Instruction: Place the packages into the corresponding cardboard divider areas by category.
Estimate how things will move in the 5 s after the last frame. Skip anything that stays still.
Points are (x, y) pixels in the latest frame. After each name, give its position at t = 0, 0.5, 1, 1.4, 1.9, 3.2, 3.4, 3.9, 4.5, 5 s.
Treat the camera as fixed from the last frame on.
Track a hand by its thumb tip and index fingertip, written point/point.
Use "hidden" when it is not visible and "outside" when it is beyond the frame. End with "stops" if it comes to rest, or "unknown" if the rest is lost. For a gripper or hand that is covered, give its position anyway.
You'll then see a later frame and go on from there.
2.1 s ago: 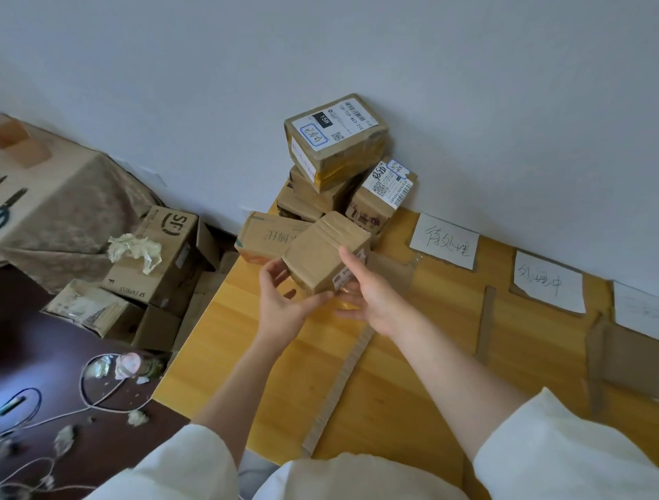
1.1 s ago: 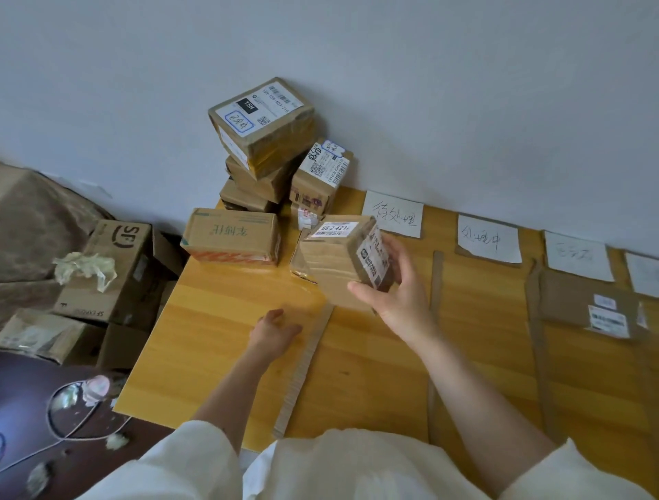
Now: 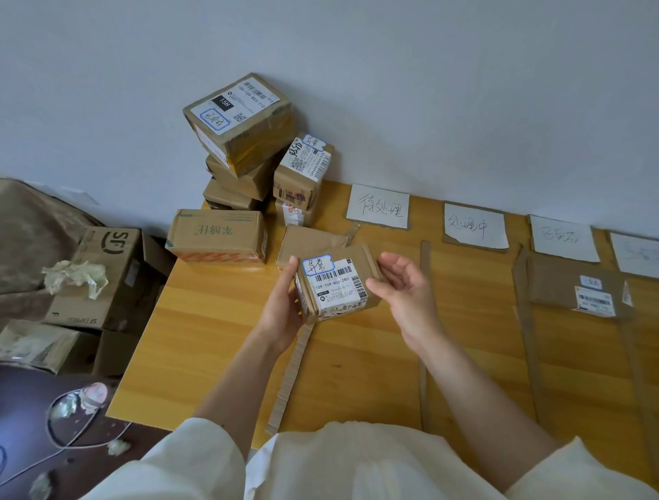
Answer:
small cardboard box with barcode labels on top and sides: (338, 282) (344, 288) (473, 296) (602, 321) outside outside stops
small cardboard box with yellow tape and large white label: (307, 243) (307, 243) (307, 243) (307, 243) (307, 243) (307, 243) (307, 243) (312, 254) (313, 255) (342, 283)
left hand: (299, 259)/(327, 271) (305, 262)/(330, 272) (393, 294)/(391, 289) (481, 309)/(471, 299) (510, 319)/(497, 301) (397, 309)/(399, 297) (322, 308)/(320, 294) (279, 334)/(276, 307) (277, 337)/(274, 307) (285, 293)/(289, 291)
right hand: (367, 286)/(379, 260) (367, 287)/(372, 288) (503, 302)/(489, 308) (637, 331)/(619, 334) outside (472, 289)/(467, 285) (388, 296)/(396, 280) (315, 281)/(333, 227) (314, 288)/(339, 230) (348, 313)/(379, 258)

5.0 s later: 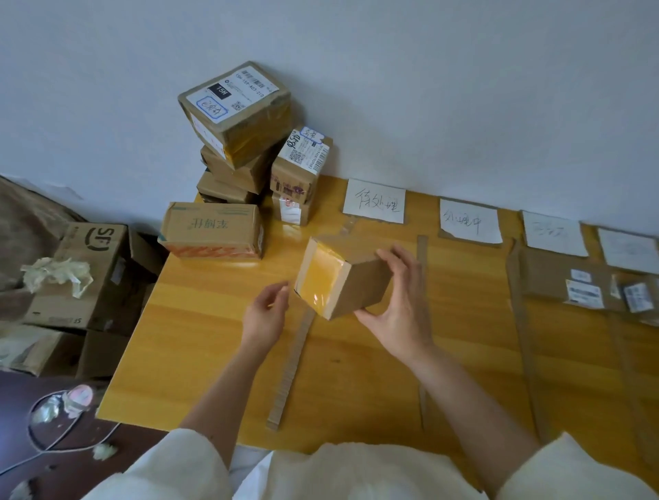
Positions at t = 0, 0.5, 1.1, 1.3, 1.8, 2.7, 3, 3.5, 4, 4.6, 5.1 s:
small cardboard box with yellow tape and large white label: (343, 276) (360, 272) (365, 280) (367, 299) (372, 254) (390, 263) (440, 273) (485, 260) (493, 260) stops
left hand: (284, 287)/(288, 285) (331, 275)/(342, 278) (342, 274)/(336, 264) (341, 274)/(349, 276) (368, 284)/(353, 279) (387, 291)/(370, 288) (400, 306)/(378, 286) (387, 326)/(375, 293) (387, 316)/(374, 288) (238, 191)/(224, 179) (185, 113)/(168, 98)
right hand: (350, 307)/(382, 250) (392, 278)/(357, 286) (406, 275)/(362, 295) (421, 268)/(371, 304) (393, 274)/(382, 270) (409, 281)/(399, 281) (452, 282)/(443, 291) (480, 251)/(474, 266) (467, 254)/(460, 266) (297, 136)/(303, 143) (273, 88)/(280, 101)

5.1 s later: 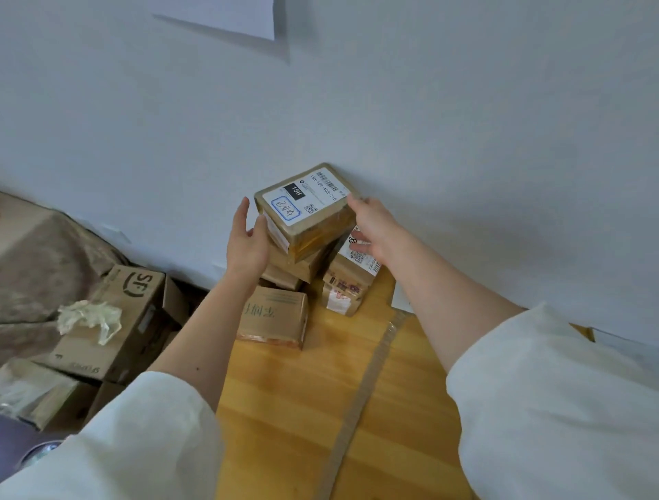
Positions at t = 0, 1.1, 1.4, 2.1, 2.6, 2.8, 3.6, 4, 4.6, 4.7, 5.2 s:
larger cardboard box with black 15H label: (307, 208) (393, 293) (424, 333) (496, 434) (541, 458) (577, 471) (640, 493) (641, 499) outside stops
left hand: (259, 213)/(245, 195) (354, 336)/(347, 312) (384, 377)/(383, 352) (440, 455)/(437, 429) (482, 480)/(470, 452) (524, 490)/(509, 463) outside/(523, 468) outside/(470, 459) (442, 458)/(419, 428) (414, 443)/(395, 417) (279, 385)/(251, 367)
right hand: (348, 196)/(349, 203) (427, 310)/(422, 305) (467, 354)/(459, 352) (563, 481)/(543, 483) outside outside outside outside (561, 456)/(549, 448) (509, 435)/(503, 428) (362, 370)/(360, 372)

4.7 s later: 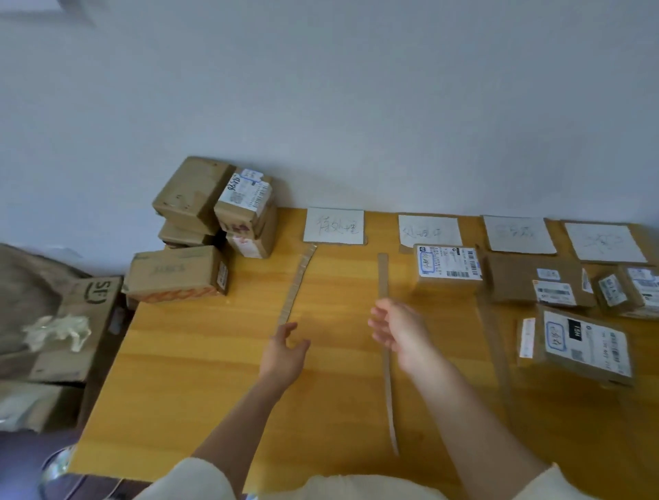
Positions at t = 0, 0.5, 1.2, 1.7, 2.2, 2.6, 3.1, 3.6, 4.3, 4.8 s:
long cardboard box with green print and red-lettered tape: (176, 273) (176, 273) (188, 276) (201, 294) (208, 317) (211, 319) (227, 295) (239, 293) (276, 284) (275, 281)
left hand: (306, 334)/(295, 322) (189, 321)/(168, 315) (126, 293)/(105, 288) (128, 303)/(129, 304) (104, 329)/(135, 330) (114, 335)/(143, 332) (171, 300)/(192, 315) (199, 305)/(180, 310) (224, 313)/(236, 313) (237, 318)/(254, 316)
right hand: (378, 305)/(377, 303) (249, 287)/(247, 289) (188, 266)/(199, 268) (194, 283)/(207, 284) (213, 291)/(233, 305) (207, 321)/(223, 315) (212, 347)/(244, 280) (213, 327)/(270, 284) (286, 272)/(314, 273) (275, 296)/(273, 295)

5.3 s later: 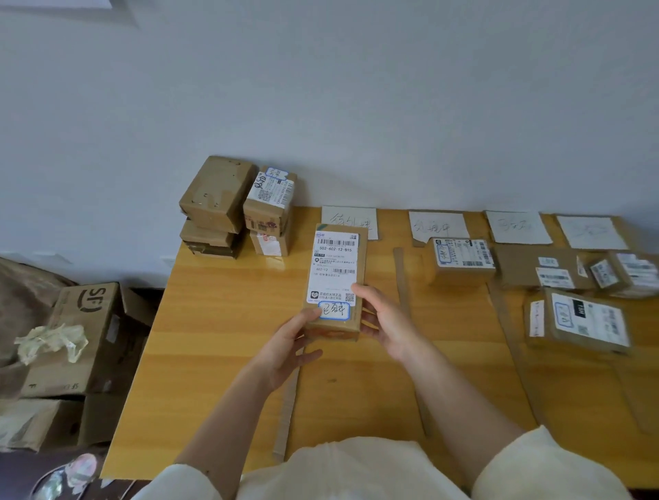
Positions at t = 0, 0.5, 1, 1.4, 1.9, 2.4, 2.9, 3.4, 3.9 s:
long cardboard box with green print and red-lettered tape: (336, 280) (425, 281) (502, 286) (630, 367) (621, 417) (603, 392) (597, 383) stops
left hand: (322, 315)/(329, 312) (412, 314)/(407, 308) (485, 309)/(477, 307) (520, 335)/(503, 338) (526, 347)/(512, 351) (503, 344)/(493, 348) (445, 324)/(432, 325) (281, 284)/(272, 283) (236, 257)/(231, 254)
right hand: (351, 289)/(345, 289) (445, 291)/(432, 291) (530, 299)/(513, 297) (658, 395)/(633, 379) (653, 436)/(634, 423) (640, 404)/(629, 393) (535, 311)/(530, 308) (329, 250)/(333, 245) (266, 214)/(274, 229)

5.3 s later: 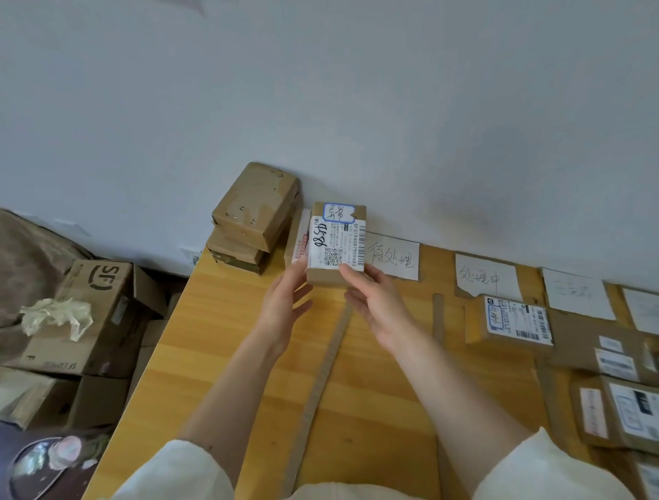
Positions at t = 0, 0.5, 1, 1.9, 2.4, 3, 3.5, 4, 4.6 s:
small cardboard box with QR label and black handwriting: (337, 242) (370, 291) (534, 331) outside outside outside outside outside hidden
left hand: (308, 259)/(314, 261) (366, 316)/(366, 304) (503, 341)/(498, 345) outside outside/(656, 406) outside/(650, 402) (621, 410)/(610, 383) (456, 364)/(444, 345) (300, 319)/(277, 299)
right hand: (337, 271)/(345, 262) (378, 322)/(389, 307) (538, 359)/(530, 349) outside outside outside outside (489, 352)/(480, 357) (328, 320)/(340, 309)

